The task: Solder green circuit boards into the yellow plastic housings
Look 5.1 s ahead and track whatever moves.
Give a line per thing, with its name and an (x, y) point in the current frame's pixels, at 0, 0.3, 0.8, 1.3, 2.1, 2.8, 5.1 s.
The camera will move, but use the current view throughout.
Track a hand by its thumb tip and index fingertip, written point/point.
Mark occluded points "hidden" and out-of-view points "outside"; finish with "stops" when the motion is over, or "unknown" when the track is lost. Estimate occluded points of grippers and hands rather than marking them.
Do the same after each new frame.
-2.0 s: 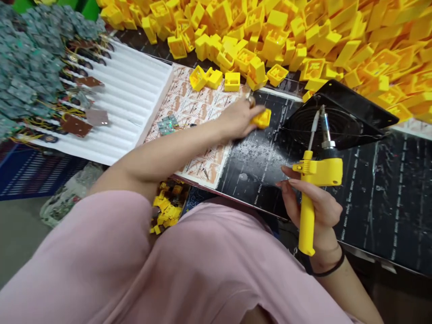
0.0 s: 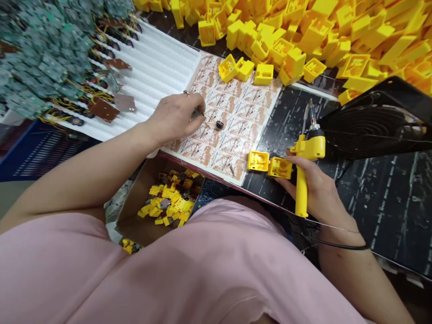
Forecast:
yellow soldering gun: (308, 150) (295, 141) (308, 158) (309, 172) (312, 194) (300, 192) (329, 192)
yellow plastic housing: (258, 161) (258, 161) (258, 161) (258, 161) (261, 168) stops
yellow plastic housing: (280, 167) (278, 163) (284, 158) stops
green circuit board: (196, 113) (212, 127) hidden hidden hidden hidden hidden
left hand: (203, 116)/(203, 111) (220, 121)/(225, 121) (226, 162)/(221, 163) (229, 158)/(227, 162) (253, 156)/(247, 158) (255, 155)/(248, 157) (245, 166)/(240, 167)
right hand: (278, 177)/(286, 158) (262, 171)/(270, 150) (269, 180)/(275, 169) unknown

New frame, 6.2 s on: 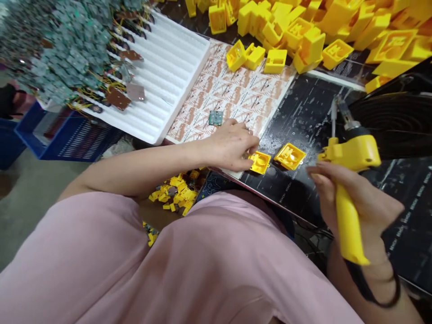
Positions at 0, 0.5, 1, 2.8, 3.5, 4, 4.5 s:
yellow soldering gun: (350, 157) (323, 113) (292, 119) (288, 177) (307, 179) (316, 174) (313, 174)
yellow plastic housing: (290, 157) (279, 139) (262, 143) (258, 149) stops
left hand: (247, 155)/(246, 152) (212, 120)/(216, 114) (222, 131)/(224, 131) (243, 145)/(243, 148) (244, 145)/(242, 147) (243, 144)/(242, 146) (243, 136)/(245, 139)
right hand: (307, 176)/(312, 159) (278, 154)/(290, 128) (263, 156)/(269, 130) (282, 188)/(295, 196) (303, 190)/(310, 193) (301, 187)/(337, 166) (304, 186)/(331, 167)

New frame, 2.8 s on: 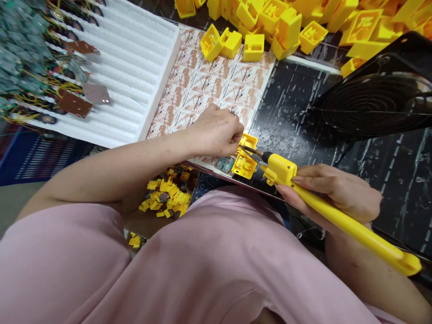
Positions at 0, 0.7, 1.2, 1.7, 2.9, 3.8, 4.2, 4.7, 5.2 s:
yellow soldering gun: (281, 170) (300, 170) (307, 163) (304, 163) (313, 162) (344, 173) (352, 168) (373, 164) (351, 174)
yellow plastic housing: (230, 43) (230, 43) (230, 43) (230, 43) (230, 43) (230, 43) (230, 46) (221, 55) (211, 64)
yellow plastic housing: (254, 47) (254, 47) (254, 47) (254, 47) (254, 47) (254, 47) (254, 47) (272, 60) hidden
left hand: (232, 142)/(231, 144) (232, 142)/(230, 143) (232, 141)/(230, 142) (231, 132)/(233, 135) (236, 137)/(234, 140) unknown
right hand: (276, 182)/(291, 189) (298, 183)/(304, 183) (294, 177)/(326, 153) (296, 175)/(320, 155) (298, 173)/(316, 181) (333, 178)/(379, 170) (340, 176)/(378, 171) (366, 174)/(415, 167) (326, 194)/(352, 165)

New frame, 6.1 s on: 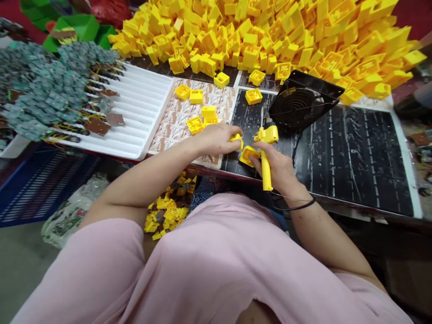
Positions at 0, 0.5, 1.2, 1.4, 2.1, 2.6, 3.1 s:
yellow soldering gun: (267, 139) (275, 138) (267, 139) (266, 136) (254, 138) (252, 140) (258, 139)
yellow plastic housing: (237, 141) (232, 149) (231, 158) (233, 156) (212, 147) (219, 156) (223, 153)
yellow plastic housing: (248, 157) (258, 149) (255, 158) (252, 158) (240, 156) stops
left hand: (237, 142)/(239, 136) (233, 155)/(234, 138) (231, 165)/(237, 150) (229, 157)/(227, 138) (213, 156)/(213, 144) (216, 148)/(214, 151) (216, 129)/(211, 121)
right hand: (252, 157)/(254, 146) (254, 160)/(257, 146) (253, 165)/(252, 147) (249, 162)/(252, 144) (240, 163)/(241, 145) (237, 164)/(237, 145) (239, 164)/(244, 145)

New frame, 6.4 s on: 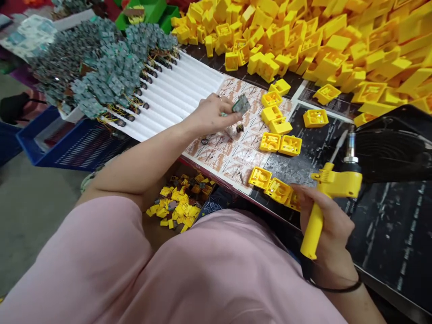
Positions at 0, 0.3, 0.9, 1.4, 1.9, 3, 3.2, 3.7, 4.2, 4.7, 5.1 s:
yellow soldering gun: (337, 184) (313, 174) (309, 173) (317, 174) (323, 181) (325, 214) (325, 219) (298, 215) (320, 215) (322, 209) (326, 210)
yellow plastic housing: (278, 190) (278, 190) (286, 193) stops
yellow plastic housing: (294, 200) hidden hidden hidden hidden (313, 205) stops
green circuit board with brown back: (241, 105) (246, 128) (258, 179) (268, 179) (271, 182) hidden hidden hidden hidden hidden hidden
right hand: (297, 195)/(300, 187) (270, 195)/(284, 181) (262, 197)/(273, 183) (267, 192)/(282, 185) (276, 190)/(287, 192) unknown

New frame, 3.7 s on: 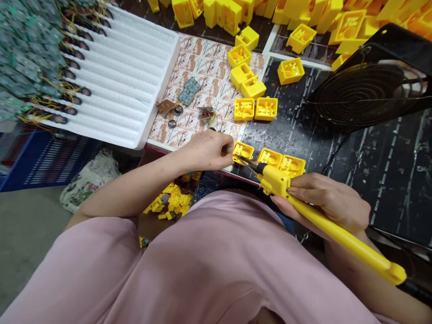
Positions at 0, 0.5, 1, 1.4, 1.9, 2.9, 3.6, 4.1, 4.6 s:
yellow soldering gun: (275, 181) (297, 175) (297, 169) (303, 169) (284, 173) hidden (268, 87) (269, 93) (298, 88)
yellow plastic housing: (244, 109) (244, 109) (244, 109) (244, 109) (244, 109) (244, 109) (250, 121) (251, 126) (245, 136)
green circuit board with brown back: (205, 112) (205, 112) (205, 112) (205, 112) (205, 112) (205, 112) (208, 114) (206, 94) (206, 124)
left hand: (226, 158)/(225, 158) (226, 158)/(225, 158) (227, 149)/(230, 151) (232, 143)/(232, 145) (233, 144)/(230, 148) (233, 144)/(230, 149) (209, 107)/(199, 109) (216, 81)/(203, 86) (214, 126)/(208, 121)
right hand: (268, 195)/(290, 198) (294, 192)/(307, 197) (293, 183)/(339, 157) (296, 183)/(336, 164) (280, 188)/(294, 189) unknown

